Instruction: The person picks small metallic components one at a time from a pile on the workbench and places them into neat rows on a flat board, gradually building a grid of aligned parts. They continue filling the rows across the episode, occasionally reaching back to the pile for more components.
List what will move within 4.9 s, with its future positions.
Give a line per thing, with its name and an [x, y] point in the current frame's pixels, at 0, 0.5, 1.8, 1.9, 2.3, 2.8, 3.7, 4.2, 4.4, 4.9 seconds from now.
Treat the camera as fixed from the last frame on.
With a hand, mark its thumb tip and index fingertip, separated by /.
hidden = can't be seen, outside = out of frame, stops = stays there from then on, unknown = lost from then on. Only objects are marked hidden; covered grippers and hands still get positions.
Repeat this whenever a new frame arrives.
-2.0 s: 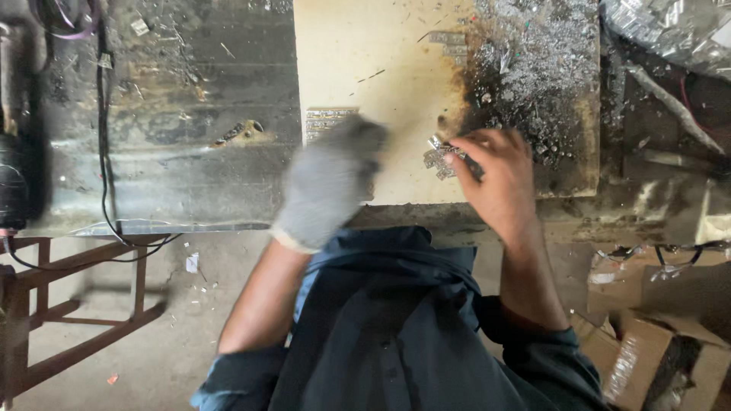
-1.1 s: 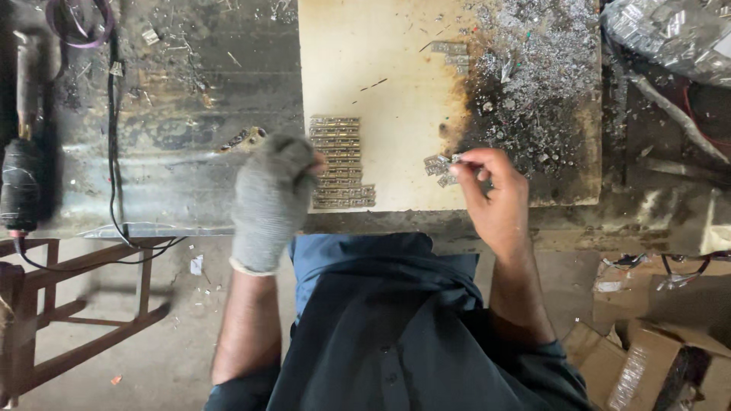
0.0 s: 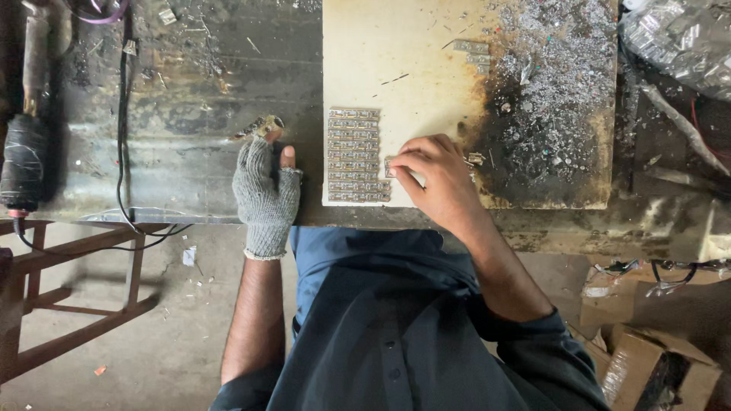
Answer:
small metal component: hidden hidden hidden [437, 156] [437, 156] [387, 152] stops
small metal component: hidden hidden [463, 159] [463, 158] [452, 158] [413, 141] [387, 144] stops
left hand: [289, 149]/[277, 134] [291, 149]/[278, 134] [435, 164]/[439, 117] [410, 157]/[428, 121] [300, 126]/[302, 127] [364, 164]/[361, 126] [275, 148]/[263, 122] [272, 150]/[263, 123] [264, 139]/[256, 119] [432, 162]/[445, 136]
right hand: [392, 172]/[393, 167] [402, 166]/[404, 162] [464, 166]/[471, 159] [460, 164]/[468, 155] [445, 164]/[451, 157] [409, 147]/[418, 144] [396, 154]/[394, 151] [425, 142]/[424, 136] [486, 147]/[489, 136] [453, 162]/[459, 154]

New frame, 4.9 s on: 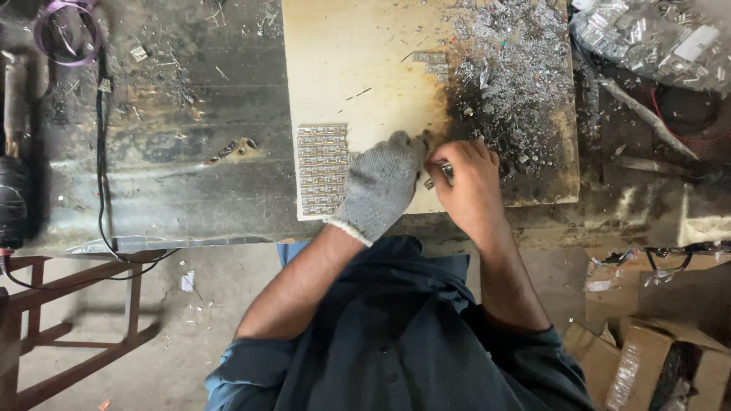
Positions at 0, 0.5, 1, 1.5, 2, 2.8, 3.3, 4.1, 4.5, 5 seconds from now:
small metal component: hidden [447, 161] [394, 142] [357, 135] stops
left hand: [410, 170]/[420, 143] [295, 138]/[293, 135] [359, 152]/[361, 123] [259, 158]/[244, 132] [258, 160]/[248, 135] [334, 206]/[332, 183] [305, 180]/[304, 185] [261, 162]/[255, 159] [260, 164]/[254, 162] [306, 139]/[300, 134]
right hand: [431, 167]/[436, 159] [457, 157]/[459, 147] [405, 145]/[405, 136] [369, 139]/[367, 135] [433, 170]/[440, 144] [426, 188]/[428, 177] [430, 184]/[437, 165] [424, 171]/[430, 161] [443, 169]/[443, 157] [440, 156]/[435, 143]

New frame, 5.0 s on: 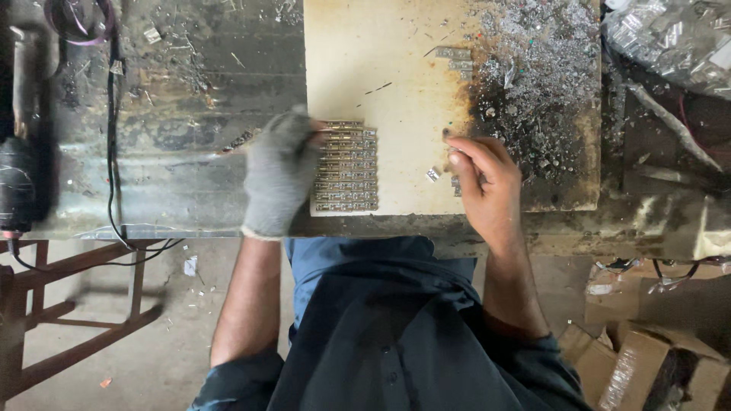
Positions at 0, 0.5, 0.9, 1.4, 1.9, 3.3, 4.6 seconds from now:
small metal component: [433, 174] [414, 130] [368, 121] stops
left hand: [320, 131]/[313, 126] [359, 130]/[359, 101] [290, 128]/[290, 114] [295, 130]/[291, 113] [292, 132]/[290, 114] [384, 206]/[393, 179] [241, 148]/[227, 131]
right hand: [455, 155]/[451, 141] [413, 136]/[419, 118] [371, 126]/[370, 118] [375, 125]/[372, 121] [383, 135]/[380, 122] [427, 174]/[432, 171] [393, 203]/[391, 196]

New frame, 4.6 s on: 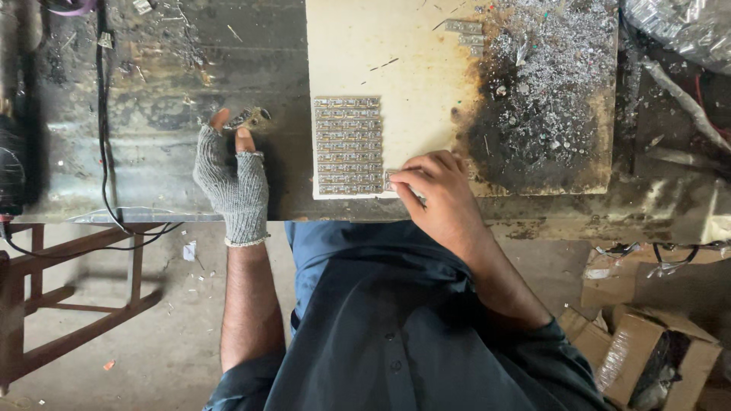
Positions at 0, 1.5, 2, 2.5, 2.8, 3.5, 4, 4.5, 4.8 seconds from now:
small metal component: hidden [486, 169] [455, 167] [393, 155] [389, 158] stops
clear plastic bag of components: [680, 25] [680, 25] [680, 25] [680, 25] [680, 25] [680, 25] [680, 25] [680, 25] [673, 5]
left hand: [238, 129]/[224, 111] [432, 173]/[452, 144] [361, 160]/[367, 148] [310, 161]/[288, 121] [259, 151]/[233, 125] [261, 151]/[237, 124] [259, 153]/[235, 125] [243, 156]/[219, 132] [237, 158]/[214, 133]
right hand: [396, 187]/[394, 180] [473, 174]/[479, 162] [444, 168]/[451, 160] [400, 158]/[399, 153] [402, 170]/[400, 161] [394, 201]/[400, 192] [422, 188]/[435, 181] outside/[684, 1] outside

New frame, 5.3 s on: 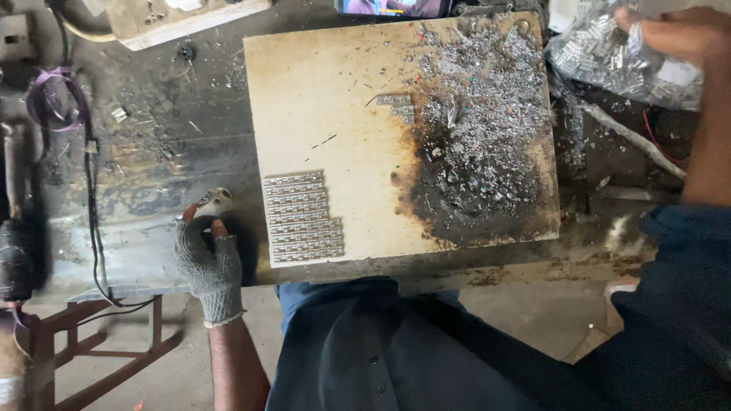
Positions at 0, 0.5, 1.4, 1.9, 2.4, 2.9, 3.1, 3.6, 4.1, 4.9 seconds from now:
clear plastic bag of components: [617, 59] [606, 54] [611, 58] [624, 87] stops
handful of metal components: hidden hidden hidden hidden [377, 147] [362, 153] [362, 149] [376, 150] stops
left hand: [218, 223]/[208, 216] [221, 219]/[202, 205] [233, 210]/[207, 190] [237, 211]/[212, 190] [234, 211]/[210, 189] [276, 168]/[272, 153] [304, 148]/[313, 132] [316, 140]/[327, 126] [313, 129]/[311, 120] [295, 221]/[292, 212]
right hand: [603, 18]/[641, 29] [591, 27]/[618, 20] [620, 5]/outside unknown

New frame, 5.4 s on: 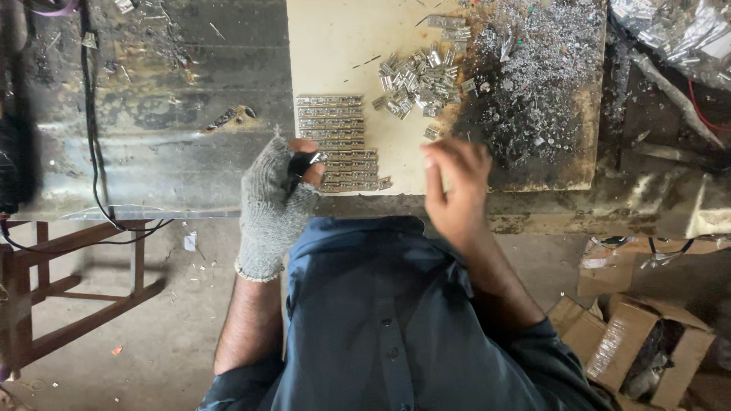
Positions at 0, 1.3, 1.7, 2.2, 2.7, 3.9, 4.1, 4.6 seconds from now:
small metal component: [319, 158] [396, 182] stops
small metal component: [432, 132] [415, 181] [408, 186] stops
small metal component: hidden hidden hidden hidden hidden [321, 161] [320, 150] [382, 165]
left hand: [321, 166]/[312, 153] [376, 207]/[386, 176] [390, 203]/[397, 178] [382, 202]/[378, 163] [371, 121]/[366, 101] [325, 163]/[327, 154] [325, 160]/[317, 146] [380, 171]/[382, 149]
right hand: [425, 163]/[420, 151] [420, 185]/[419, 178] [415, 190]/[414, 177] [406, 197]/[410, 181] [411, 130]/[413, 118] [386, 175]/[386, 169] [403, 146]/[399, 136] [406, 112]/[415, 105]

